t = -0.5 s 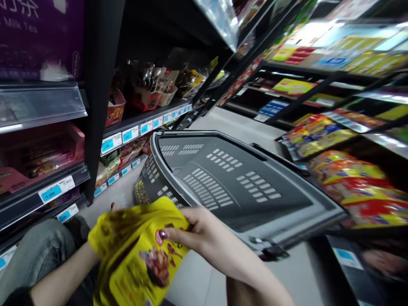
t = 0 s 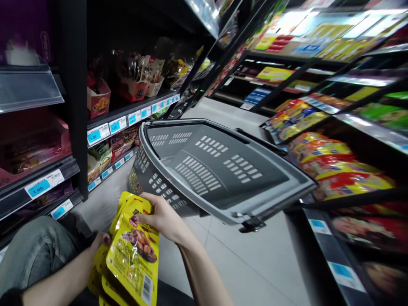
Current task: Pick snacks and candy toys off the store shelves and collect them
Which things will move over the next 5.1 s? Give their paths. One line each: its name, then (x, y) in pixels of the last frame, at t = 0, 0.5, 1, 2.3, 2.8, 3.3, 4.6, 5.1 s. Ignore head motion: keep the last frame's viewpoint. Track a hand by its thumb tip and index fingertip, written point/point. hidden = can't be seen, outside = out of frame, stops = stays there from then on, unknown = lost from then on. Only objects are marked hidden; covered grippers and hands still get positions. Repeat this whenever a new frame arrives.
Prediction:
stack of yellow snack packets: (126, 253) (121, 232) hidden (123, 242) (122, 243) (122, 244) (122, 242) (120, 225)
yellow duck heart snack packet: (134, 250) (122, 219) (134, 224) hidden (194, 251) (175, 258) hidden hidden
yellow duck heart snack packet: hidden hidden hidden (126, 236) (125, 240) (124, 243) (125, 240) (122, 227)
left hand: (120, 239)/(139, 250) (110, 225)/(120, 218) unknown
right hand: (135, 218)/(134, 209) (125, 201)/(130, 200) (144, 208)/(142, 199) unknown

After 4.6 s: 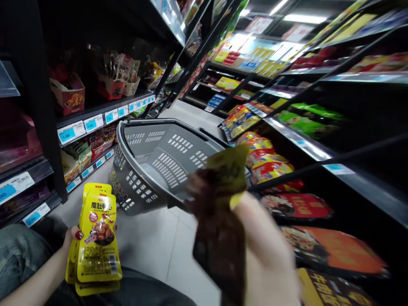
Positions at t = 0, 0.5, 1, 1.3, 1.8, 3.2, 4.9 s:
stack of yellow snack packets: (96, 240) (95, 223) (96, 222) (93, 226) (92, 242) (92, 237) (90, 231)
yellow duck heart snack packet: (99, 237) (97, 225) (97, 224) (97, 224) (109, 233) (158, 243) (152, 159)
yellow duck heart snack packet: hidden hidden hidden hidden hidden (95, 248) (93, 239)
left hand: (83, 237)/(105, 230) (77, 228)/(89, 221) (77, 227)/(100, 217) (80, 227)/(101, 221) (84, 242)/(110, 234) (81, 235)/(107, 225) (78, 227)/(103, 216)

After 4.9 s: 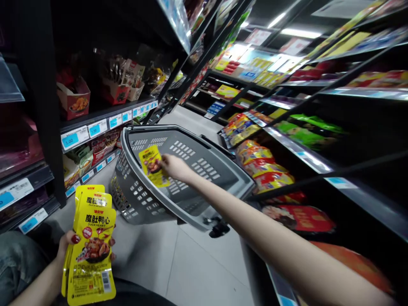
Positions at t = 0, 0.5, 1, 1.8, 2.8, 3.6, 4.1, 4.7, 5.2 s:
stack of yellow snack packets: (90, 244) (84, 226) (84, 231) (92, 251) (94, 241) stops
yellow duck heart snack packet: (92, 254) (86, 233) (86, 237) (114, 246) (197, 267) (221, 298) (154, 249) (156, 234) (159, 274)
left hand: (77, 240)/(104, 228) (70, 229)/(92, 214) (71, 229)/(93, 218) (86, 247)/(103, 242) (90, 239)/(110, 234) (90, 240)/(106, 233) (89, 238)/(106, 232) (89, 241)/(109, 235) (88, 239)/(108, 236)

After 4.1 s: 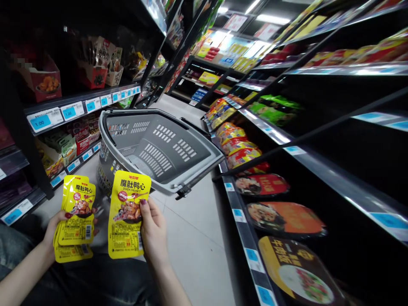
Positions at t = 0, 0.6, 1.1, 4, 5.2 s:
stack of yellow snack packets: (76, 219) (76, 219) (76, 218) (65, 207) (76, 218)
yellow duck heart snack packet: (129, 214) (131, 202) (130, 232) hidden hidden
yellow duck heart snack packet: (78, 212) (78, 211) (78, 213) (68, 202) (114, 211)
left hand: (72, 217)/(89, 209) (70, 217)/(90, 210) (70, 217)/(89, 211) (59, 209)/(82, 195) (74, 215)/(85, 208)
right hand: (141, 197)/(132, 196) (136, 199)/(141, 185) (145, 205)/(118, 204) (115, 136)/(119, 139) (130, 199)/(131, 205)

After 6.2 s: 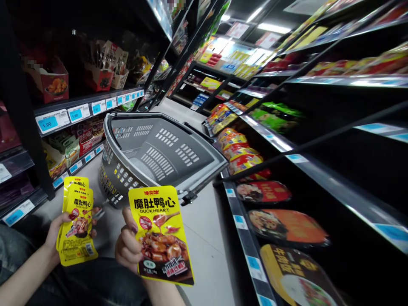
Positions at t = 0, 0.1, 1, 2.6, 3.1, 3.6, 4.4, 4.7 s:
stack of yellow snack packets: (77, 222) (77, 222) (77, 221) (72, 215) (72, 210) (70, 213) (74, 216) (78, 220)
yellow duck heart snack packet: (161, 235) (162, 235) (123, 219) (132, 149) hidden hidden hidden hidden
yellow duck heart snack packet: (79, 230) (79, 231) (79, 227) (73, 221) (72, 213) (70, 217) (86, 231) (111, 212)
left hand: (76, 219)/(92, 210) (75, 219)/(92, 208) (75, 219)/(88, 212) (69, 212)/(86, 195) (68, 213)/(90, 197) (66, 213)/(92, 197) (72, 211)/(94, 214) (77, 225)/(92, 216)
right hand: (140, 211)/(135, 228) (142, 212)/(136, 230) (133, 207)/(129, 200) (130, 138)/(133, 140) unknown

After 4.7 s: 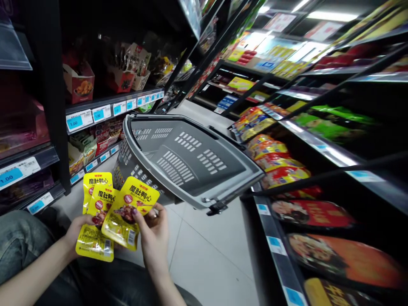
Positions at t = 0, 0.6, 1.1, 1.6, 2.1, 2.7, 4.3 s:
yellow duck heart snack packet: (130, 212) (137, 218) (180, 247) (183, 247) (183, 247) (185, 246) (144, 155)
left hand: (96, 221)/(110, 214) (98, 224)/(108, 220) (99, 223)/(116, 214) (100, 224)/(117, 218) (97, 224)/(118, 207) (98, 225)/(119, 210) (93, 216)/(112, 198)
right hand: (136, 208)/(147, 203) (145, 210)/(153, 201) (172, 223)/(152, 214) (178, 219)/(151, 218) (173, 221)/(156, 214) (173, 224)/(161, 212) (141, 146)/(144, 146)

